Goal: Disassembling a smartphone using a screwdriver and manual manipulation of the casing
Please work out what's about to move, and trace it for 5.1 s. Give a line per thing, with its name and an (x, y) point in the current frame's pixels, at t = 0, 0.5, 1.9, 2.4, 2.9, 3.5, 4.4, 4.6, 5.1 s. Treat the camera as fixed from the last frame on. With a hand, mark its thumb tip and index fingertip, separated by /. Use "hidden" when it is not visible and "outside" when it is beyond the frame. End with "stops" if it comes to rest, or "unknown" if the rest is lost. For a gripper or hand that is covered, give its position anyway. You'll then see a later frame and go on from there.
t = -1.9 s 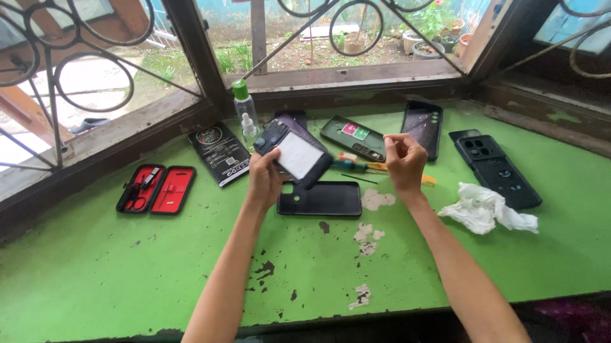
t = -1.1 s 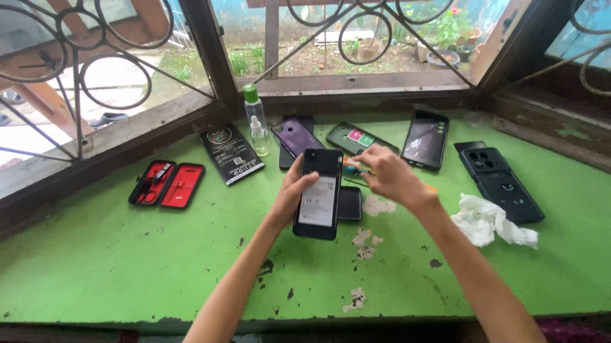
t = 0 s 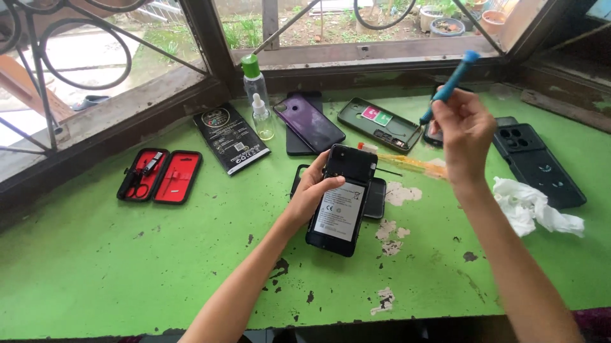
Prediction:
blue precision screwdriver: (444, 93) (445, 119) (450, 147) (432, 162) (462, 161) (458, 172) (457, 178) (458, 180) (444, 174)
left hand: (340, 180)/(340, 148) (342, 182)/(345, 151) (349, 193)/(358, 156) (346, 193)/(354, 152) (341, 189)/(347, 146) (339, 187)/(345, 144) (329, 189)/(335, 143) (328, 190)/(333, 141) (336, 190)/(342, 144)
right hand: (434, 102)/(436, 94) (427, 129)/(440, 119) (422, 156)/(442, 140) (408, 165)/(424, 153) (442, 166)/(466, 154) (431, 179)/(454, 167) (415, 181)/(444, 171) (416, 182)/(445, 173) (411, 181)/(426, 166)

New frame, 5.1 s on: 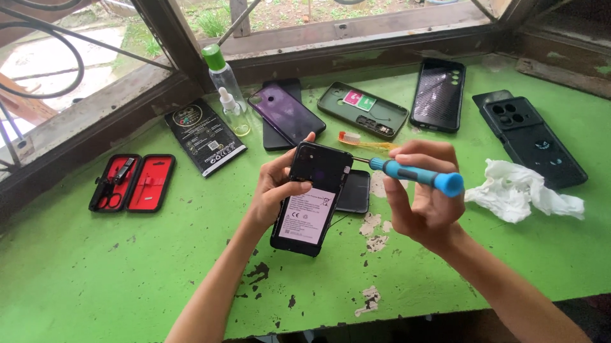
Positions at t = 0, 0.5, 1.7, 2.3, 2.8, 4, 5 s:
black smartphone with exposed battery: (311, 198) (311, 198) (312, 198) (309, 196) (309, 191) (332, 179) (339, 188)
blue precision screwdriver: (411, 173) (404, 168) (406, 155) (400, 164) (372, 145) (320, 82) (364, 114)
left hand: (311, 188)/(315, 138) (310, 185)/(314, 137) (312, 183)/(314, 135) (309, 182)/(312, 134) (307, 174)/(303, 129) (321, 177)/(311, 152) (329, 182)/(319, 150)
right hand: (385, 176)/(400, 159) (390, 168)/(396, 151) (419, 158)/(473, 140) (416, 177)/(446, 168) (373, 149)/(394, 133) (316, 69)/(316, 40) (353, 118)/(367, 104)

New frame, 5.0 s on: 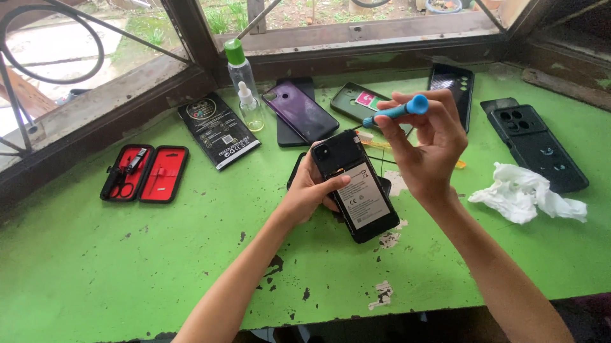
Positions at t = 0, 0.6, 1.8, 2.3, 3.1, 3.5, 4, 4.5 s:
blue precision screwdriver: (391, 113) (429, 125) (408, 144) (406, 140) (405, 127) (400, 134) (413, 135) (407, 138)
left hand: (347, 180)/(336, 149) (346, 183)/(337, 157) (360, 185)/(351, 165) (348, 187)/(344, 165) (348, 187)/(341, 142) (348, 185)/(344, 158) (355, 186)/(343, 171) (353, 187)/(340, 172)
right hand: (380, 117)/(396, 104) (426, 131)/(455, 116) (403, 149)/(428, 129) (406, 144)/(466, 123) (408, 129)/(453, 100) (386, 137)/(411, 129) (410, 134)/(428, 116) (403, 138)/(419, 119)

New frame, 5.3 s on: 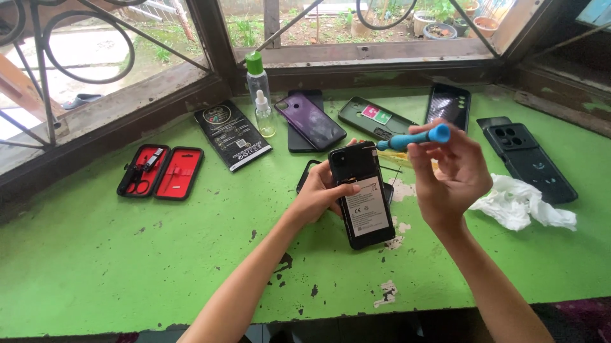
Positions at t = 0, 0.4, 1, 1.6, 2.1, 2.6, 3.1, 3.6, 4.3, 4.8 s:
blue precision screwdriver: (408, 140) (407, 146) (411, 138) (411, 135) (411, 144) (411, 136) (406, 138) (438, 145) (428, 172) (427, 171)
right hand: (408, 146)/(435, 121) (398, 151)/(422, 136) (402, 149)/(432, 125) (416, 145)/(443, 111) (412, 147)/(429, 129) (417, 143)/(437, 115) (409, 145)/(421, 127) (446, 150)/(465, 132) (435, 177)/(452, 165) (438, 178)/(453, 165)

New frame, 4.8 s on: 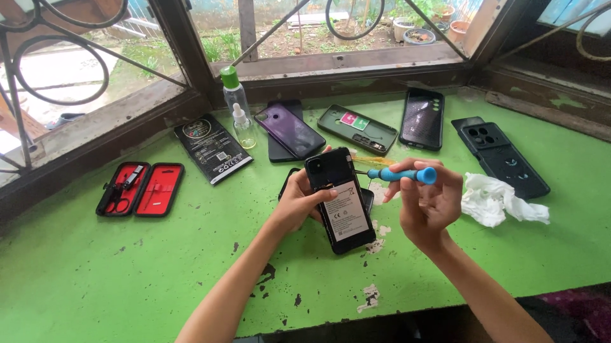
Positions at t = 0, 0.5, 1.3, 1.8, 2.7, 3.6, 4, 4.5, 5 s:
blue precision screwdriver: (396, 174) (392, 177) (391, 174) (393, 166) (391, 172) (380, 182) (373, 183) (360, 186) (347, 182)
right hand: (407, 180)/(420, 168) (391, 182)/(416, 167) (381, 182)/(403, 164) (397, 176)/(406, 154) (382, 179)/(401, 165) (385, 188)/(395, 179) (374, 190)/(384, 180) (360, 192)/(370, 181) (347, 188)/(356, 176)

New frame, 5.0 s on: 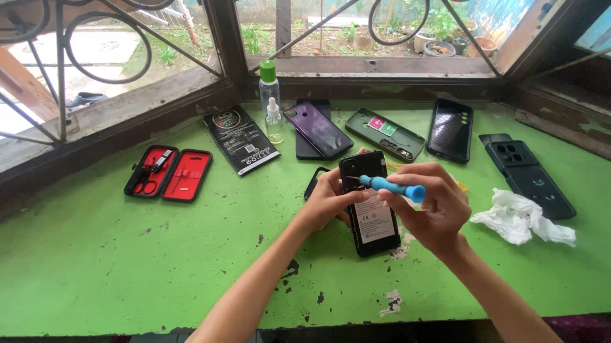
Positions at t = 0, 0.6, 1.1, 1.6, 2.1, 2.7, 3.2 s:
blue precision screwdriver: (386, 185) (382, 180) (381, 174) (382, 173) (382, 177) (386, 178) (408, 166)
left hand: (368, 196)/(361, 179) (370, 194)/(362, 179) (369, 194)/(361, 180) (370, 196)/(363, 180) (370, 196)/(362, 180) (368, 194)/(360, 179) (368, 186)/(360, 166)
right hand: (385, 190)/(397, 179) (373, 189)/(385, 175) (383, 185)/(390, 163) (385, 184)/(393, 156) (379, 186)/(393, 170) (384, 188)/(401, 175) (414, 170)/(430, 149)

